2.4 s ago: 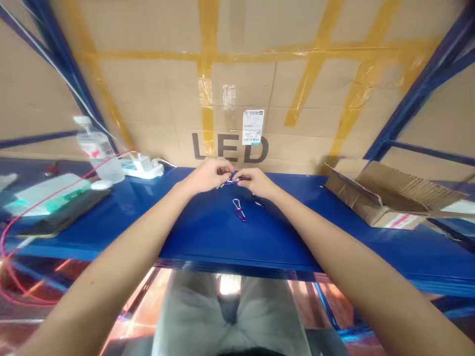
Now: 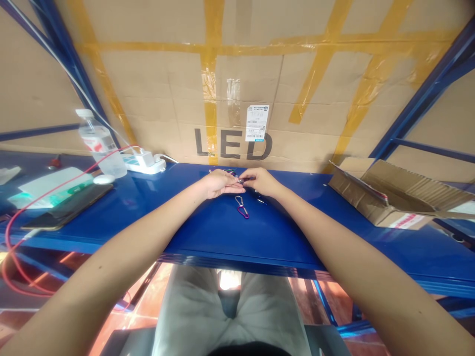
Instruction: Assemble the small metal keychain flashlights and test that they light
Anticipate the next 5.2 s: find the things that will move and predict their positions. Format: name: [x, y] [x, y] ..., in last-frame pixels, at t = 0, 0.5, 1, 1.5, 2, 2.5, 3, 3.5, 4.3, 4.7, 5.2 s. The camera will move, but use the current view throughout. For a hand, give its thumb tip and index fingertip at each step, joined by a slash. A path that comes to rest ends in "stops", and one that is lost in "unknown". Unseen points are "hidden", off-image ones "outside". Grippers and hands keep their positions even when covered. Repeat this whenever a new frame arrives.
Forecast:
left hand: [238, 181]/[241, 182] [246, 181]/[242, 183] [222, 176]/[225, 178] [221, 182]/[223, 184] [219, 184]/[222, 186] [218, 185]/[223, 186] [232, 170]/[235, 173] [228, 189]/[231, 192] [231, 191]/[231, 192] [228, 191]/[230, 191] [232, 181]/[234, 179]

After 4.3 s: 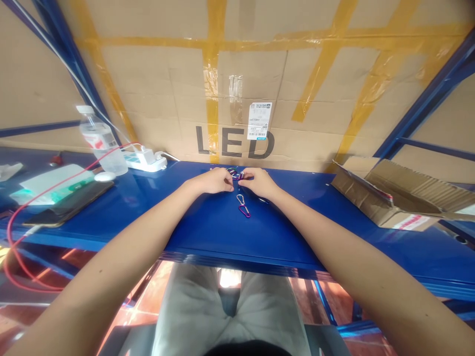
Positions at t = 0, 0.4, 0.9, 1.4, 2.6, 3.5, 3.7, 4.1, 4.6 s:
left hand: [232, 190]/[232, 190] [229, 189]/[232, 190] [234, 179]/[236, 178] [228, 187]/[230, 188] [226, 188]/[230, 188] [231, 183]/[236, 186] [231, 185]/[238, 186] [231, 186]/[234, 187] [237, 191]/[241, 192]
right hand: [239, 182]/[241, 183] [240, 183]/[233, 183] [239, 179]/[238, 178] [240, 187]/[243, 188] [248, 180]/[240, 180] [251, 180]/[247, 181] stops

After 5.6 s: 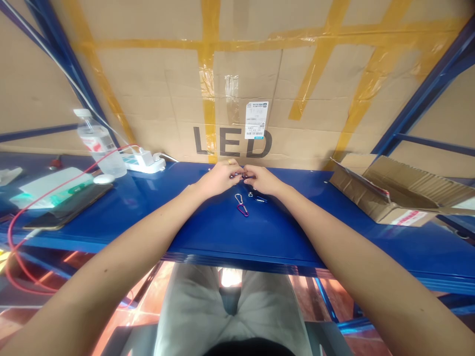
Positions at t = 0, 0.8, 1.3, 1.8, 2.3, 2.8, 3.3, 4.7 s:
left hand: [241, 175]/[246, 176] [242, 175]/[248, 176] [233, 184]/[235, 186] [237, 180]/[238, 181] [244, 178]/[249, 179] [230, 173]/[235, 175] [234, 175]/[244, 175] [234, 178]/[241, 174]
right hand: [245, 181]/[247, 179] [246, 179]/[247, 178] [248, 180]/[243, 179] [249, 181]/[245, 181] [247, 182]/[246, 180] [248, 183]/[243, 181] [248, 182]/[245, 180] [242, 178]/[236, 177]

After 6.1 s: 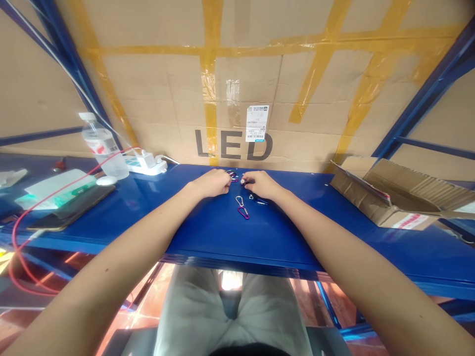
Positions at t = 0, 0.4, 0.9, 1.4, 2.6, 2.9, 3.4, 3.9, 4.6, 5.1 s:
purple metal keychain flashlight body: [244, 181] [244, 181] [244, 181] [244, 180] [243, 182] [242, 180] [240, 177] [234, 176] [238, 178] [240, 177]
small flashlight end cap with ring: hidden hidden hidden hidden hidden hidden hidden [254, 190] [249, 183] [243, 174]
left hand: [225, 189]/[226, 193] [227, 190]/[227, 192] [228, 187]/[231, 189] [231, 190]/[233, 192] [240, 181]/[245, 183] [239, 181]/[244, 180] [244, 180]/[243, 175] [237, 170]/[238, 167] [242, 178]/[240, 178] [244, 182]/[242, 181]
right hand: [246, 186]/[241, 185] [246, 186]/[241, 185] [246, 185]/[241, 185] [246, 185]/[241, 185] [245, 186]/[240, 187] [245, 186]/[241, 186] [237, 186]/[236, 185] [258, 193]/[253, 190] [249, 184]/[251, 181] [248, 173]/[243, 175]

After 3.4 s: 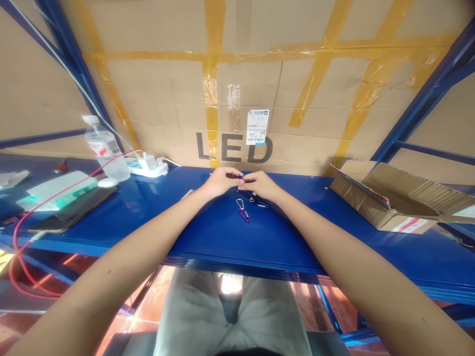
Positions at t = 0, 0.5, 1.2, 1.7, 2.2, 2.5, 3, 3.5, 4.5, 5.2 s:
small flashlight end cap with ring: hidden [254, 192] [250, 185] [244, 176] [244, 177] [245, 178] [244, 176] [245, 178] [244, 173] [243, 173]
left hand: [245, 183]/[243, 178] [238, 172]/[239, 169] [243, 181]/[241, 181] [244, 184]/[243, 183] [241, 183]/[242, 182] [243, 185]/[245, 183] [243, 182]/[244, 181] [244, 182]/[242, 184] [241, 173]/[242, 179] [239, 174]/[243, 177]
right hand: [237, 188]/[237, 187] [259, 196]/[254, 193] [250, 187]/[251, 184] [249, 176]/[243, 177] [247, 178]/[240, 178] [247, 176]/[250, 184] [247, 176]/[244, 176] [248, 175]/[246, 178] [244, 172]/[247, 175] [240, 173]/[252, 176]

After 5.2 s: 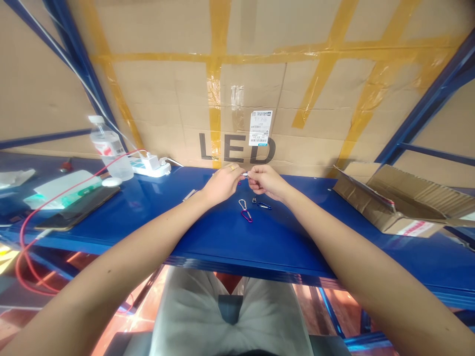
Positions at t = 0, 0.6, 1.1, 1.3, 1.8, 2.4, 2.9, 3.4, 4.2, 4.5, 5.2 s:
purple metal keychain flashlight body: [243, 176] [234, 177] [232, 175] [234, 175] [242, 176] [241, 176] [241, 175] [240, 177] [241, 178] [241, 174] [241, 174]
magenta carabiner clip: [246, 216] [246, 216] [239, 207] [243, 193] [249, 183] [247, 182] [247, 182] [246, 184] [247, 179] [248, 174] [248, 173]
left hand: [242, 175]/[246, 178] [238, 180]/[234, 177] [235, 178]/[234, 177] [236, 177]/[235, 175] [250, 179]/[240, 186] [250, 180]/[244, 183] [249, 178]/[244, 182] [247, 180]/[244, 184] [243, 179]/[241, 179] [244, 178]/[243, 176] [241, 175]/[242, 175]
right hand: [243, 174]/[255, 177] [242, 207]/[254, 205] [245, 214]/[255, 213] [245, 196]/[250, 198] [247, 184]/[253, 187] [243, 182]/[244, 187] [247, 184]/[245, 187] [248, 186]/[248, 186] [247, 182]/[252, 182] [252, 177]/[253, 183] [251, 176]/[247, 183]

